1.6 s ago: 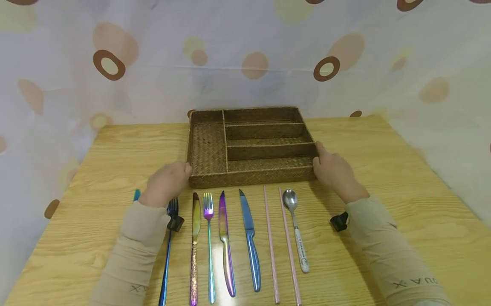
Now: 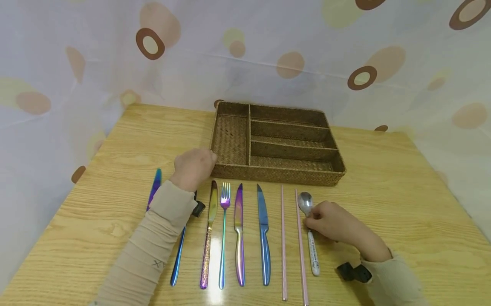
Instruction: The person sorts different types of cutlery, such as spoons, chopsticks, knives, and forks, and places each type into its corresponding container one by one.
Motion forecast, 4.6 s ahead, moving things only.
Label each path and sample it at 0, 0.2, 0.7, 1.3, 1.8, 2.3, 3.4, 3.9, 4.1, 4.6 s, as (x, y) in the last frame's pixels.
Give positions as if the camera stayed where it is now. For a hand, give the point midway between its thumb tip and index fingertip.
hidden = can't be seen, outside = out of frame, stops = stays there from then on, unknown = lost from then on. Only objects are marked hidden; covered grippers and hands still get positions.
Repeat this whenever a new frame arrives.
white-handled metal spoon: (310, 231) (312, 232) (319, 222) (306, 167) (293, 161) (284, 165) (273, 165) stops
right hand: (313, 222) (314, 223) (319, 211) (308, 172) (298, 160) (291, 163) (303, 166) (304, 220) (302, 236) (304, 238)

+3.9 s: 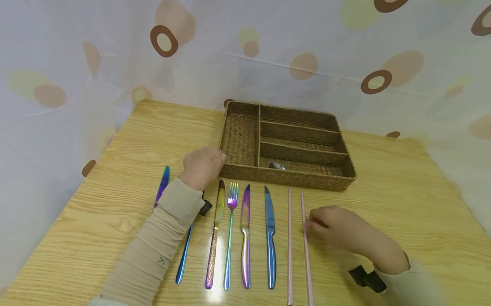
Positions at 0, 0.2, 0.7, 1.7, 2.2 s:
pink chopstick: (306, 247) (306, 247) (310, 247) (310, 210) (291, 167)
right hand: (312, 224) (309, 240) (311, 243) (312, 214) (291, 175)

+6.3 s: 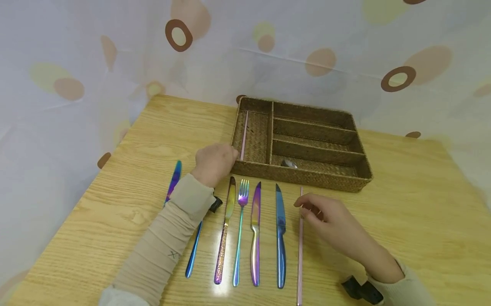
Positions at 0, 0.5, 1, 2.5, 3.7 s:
pink chopstick: (301, 245) (301, 245) (305, 246) (306, 222) (271, 136)
right hand: (299, 207) (300, 240) (298, 242) (306, 228) (274, 151)

